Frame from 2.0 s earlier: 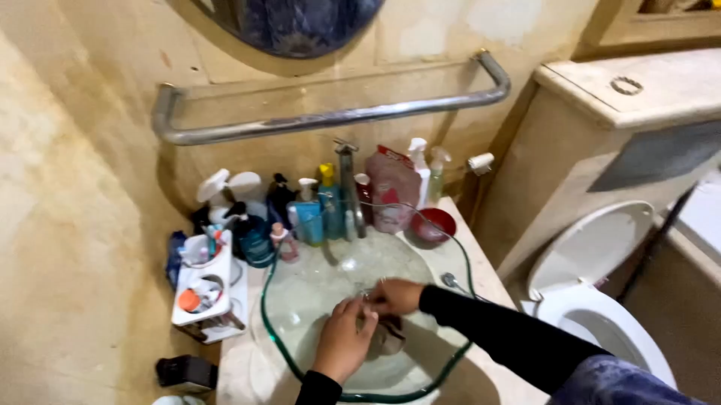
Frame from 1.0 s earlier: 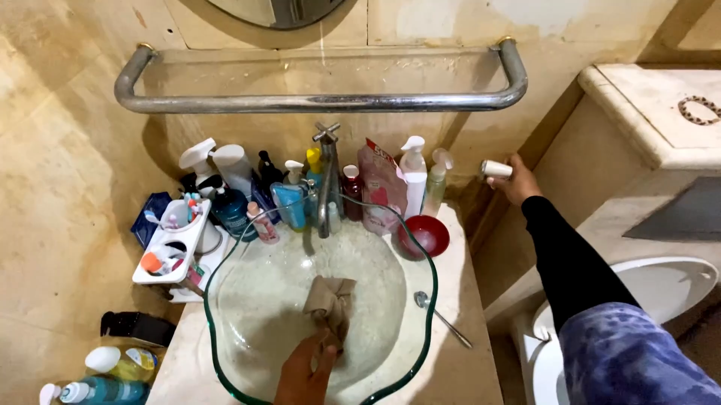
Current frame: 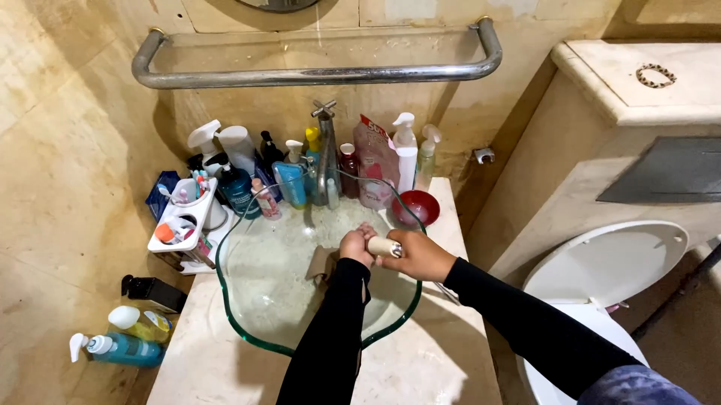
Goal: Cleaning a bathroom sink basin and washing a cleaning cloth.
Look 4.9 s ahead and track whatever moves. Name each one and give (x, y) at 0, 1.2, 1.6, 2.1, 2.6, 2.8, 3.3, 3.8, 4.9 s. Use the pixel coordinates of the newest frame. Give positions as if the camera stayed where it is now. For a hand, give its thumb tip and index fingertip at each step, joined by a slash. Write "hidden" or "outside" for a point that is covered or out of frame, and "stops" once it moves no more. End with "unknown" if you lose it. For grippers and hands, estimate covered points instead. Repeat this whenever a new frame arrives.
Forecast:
white handheld bidet sprayer: (385, 247) (366, 261) (364, 245) (395, 240) (417, 287) (377, 291) (332, 284) (320, 363) (487, 292)
left hand: (365, 225)/(366, 225) (399, 261)/(393, 260) (392, 254)/(388, 250) (373, 274)/(374, 270) (371, 287)/(376, 289) (361, 288)/(368, 291) (288, 294)/(296, 288) (290, 303)/(295, 297) (332, 327)/(330, 323)
right hand: (379, 263)/(388, 251) (338, 230)/(342, 234) (362, 257)/(373, 252) (403, 252)/(404, 237) (438, 294)/(431, 285) (402, 296)/(394, 282) (369, 277)/(367, 260) (377, 329)/(364, 317) (488, 300)/(474, 286)

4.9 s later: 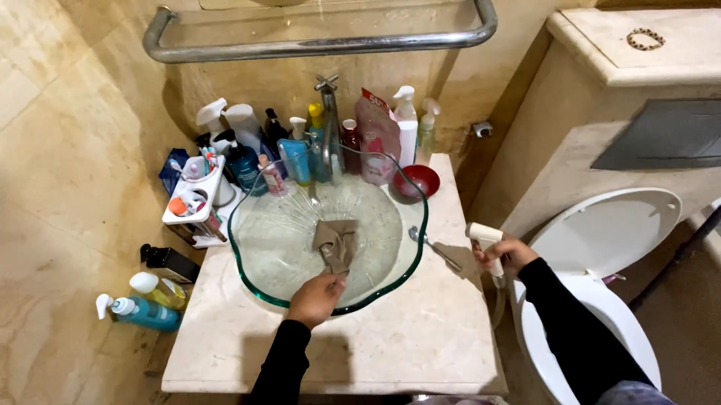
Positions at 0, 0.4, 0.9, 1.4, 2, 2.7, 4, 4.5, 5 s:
white handheld bidet sprayer: (488, 239) (473, 228) (478, 202) (461, 171) (449, 160) (454, 175) (460, 192) (475, 249) (468, 275)
left hand: (343, 285)/(341, 284) (343, 283)/(341, 282) (342, 275)/(340, 277) (338, 275)/(335, 275) (335, 273)/(333, 274) (337, 272)/(335, 281) (338, 274)/(337, 278) (336, 285)/(336, 283) (297, 311)/(305, 311)
right hand: (489, 259)/(476, 247) (480, 241)/(463, 238) (484, 211)/(468, 209) (468, 181)/(452, 179) (450, 170)/(437, 167) (459, 162)/(446, 183) (465, 182)/(453, 200) (482, 243)/(469, 258) (475, 274)/(465, 284)

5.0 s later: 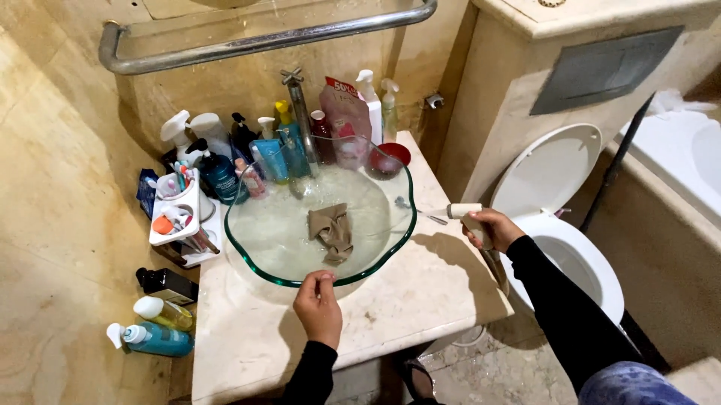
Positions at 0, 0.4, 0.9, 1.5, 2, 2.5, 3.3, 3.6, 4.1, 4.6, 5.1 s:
white handheld bidet sprayer: (466, 214) (434, 278) (415, 295) (352, 331) (289, 335) (269, 330) (261, 310) (283, 250) (430, 144) (277, 271) (215, 303)
left hand: (328, 276)/(334, 276) (368, 283)/(377, 280) (376, 267)/(387, 261) (321, 294)/(331, 287) (282, 301)/(290, 290) (258, 301)/(270, 292) (249, 296)/(262, 286) (253, 297)/(267, 284) (259, 289)/(268, 280) (268, 290)/(284, 265) (183, 312)/(223, 297)
right hand: (472, 210)/(464, 223) (437, 293)/(436, 274) (425, 308)/(424, 289) (364, 344)/(360, 324) (302, 345)/(299, 327) (284, 332)/(279, 317) (271, 328)/(272, 304) (285, 264)/(292, 246) (422, 145)/(421, 145) (286, 276)/(292, 246) (332, 319)/(320, 306)

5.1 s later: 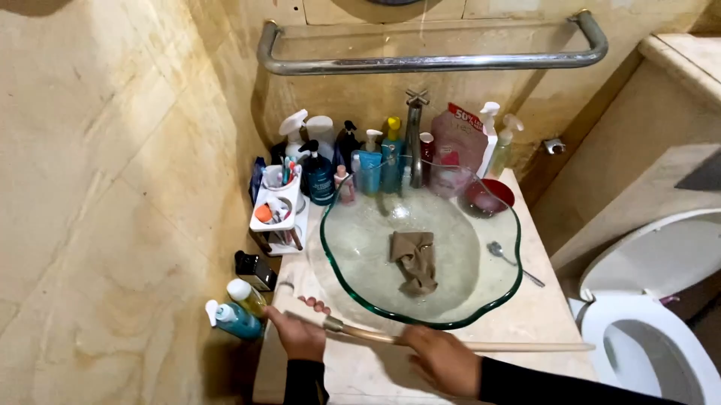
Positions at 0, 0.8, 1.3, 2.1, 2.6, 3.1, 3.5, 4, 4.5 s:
white handheld bidet sprayer: (293, 305) (305, 250) (313, 240) (306, 269) (407, 246) (439, 247) (434, 248) (471, 243) (464, 252)
left hand: (264, 305)/(301, 301) (288, 241)/(315, 249) (296, 229)/(326, 229) (288, 259)/(313, 264) (421, 246)/(429, 254) (457, 249)/(459, 255) (453, 246)/(454, 247) (430, 237)/(437, 244) (434, 234)/(435, 235)
right hand: (413, 365)/(403, 346) (412, 343)/(414, 336) (404, 338)/(406, 328) (426, 355)/(430, 351) (418, 226)/(410, 235) (405, 217)/(411, 228) (418, 217)/(418, 234) (469, 266)/(478, 251) (472, 273)/(468, 260)

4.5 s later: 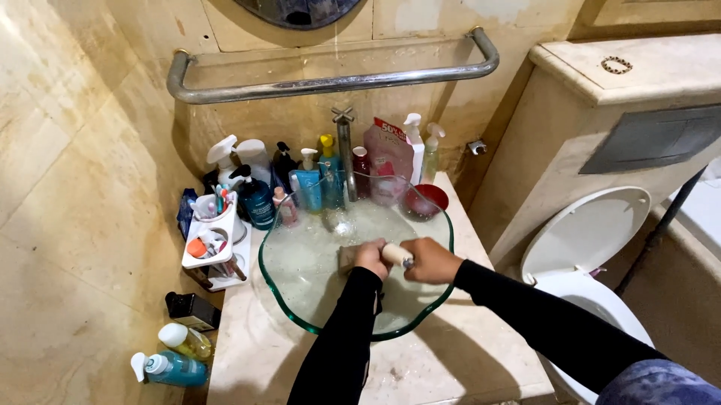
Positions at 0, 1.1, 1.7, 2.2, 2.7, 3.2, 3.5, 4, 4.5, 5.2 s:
white handheld bidet sprayer: (398, 255) (445, 246) (431, 307) (428, 214) (356, 263) (408, 216) (470, 185) (481, 120) (474, 154) (479, 111)
left hand: (380, 239)/(380, 240) (372, 283)/(376, 284) (423, 321)/(424, 316) (400, 306)/(393, 313) (323, 260)/(329, 259) (329, 258)/(332, 258) (335, 264)/(345, 261) (339, 268)/(345, 268) (332, 279)/(337, 282) (328, 284)/(329, 286)
right hand: (407, 274)/(403, 262) (464, 266)/(450, 260) (455, 321)/(442, 314) (437, 234)/(434, 229) (372, 280)/(362, 267) (419, 234)/(416, 224) (473, 207)/(466, 188) (479, 133)/(480, 117) (475, 158)/(476, 144) (484, 114)/(483, 107)

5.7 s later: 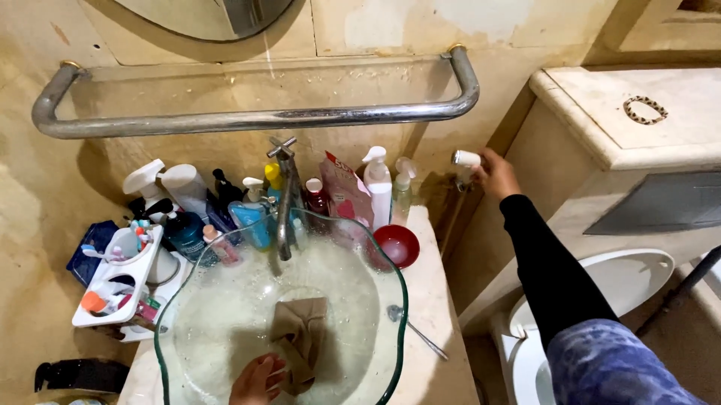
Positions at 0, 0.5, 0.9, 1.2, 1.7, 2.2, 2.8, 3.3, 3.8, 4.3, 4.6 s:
white handheld bidet sprayer: (467, 162) (458, 180) stops
brown cleaning cloth: (299, 339) (299, 339) (311, 332) (309, 308) (305, 285) (305, 292) (310, 288) (319, 306) (325, 320) (296, 296) (281, 311)
left hand: (268, 360)/(277, 356) (280, 335)/(291, 332) (270, 316)/(279, 316) (277, 318)/(275, 301) (280, 296)/(282, 294) (292, 285)/(290, 281) (307, 294)/(306, 298) (316, 321)/(324, 322) (320, 327)/(330, 328) (296, 320)/(290, 307) (297, 324)/(294, 325)
right hand: (473, 166)/(475, 156) (406, 203)/(405, 196) (311, 360)/(288, 340) (295, 295)/(301, 296) (300, 275)/(291, 272) (263, 324)/(265, 293) (281, 285)/(283, 277) (283, 287)/(288, 292) (288, 296)/(302, 307) (270, 320)/(269, 303) (245, 352)/(215, 329)

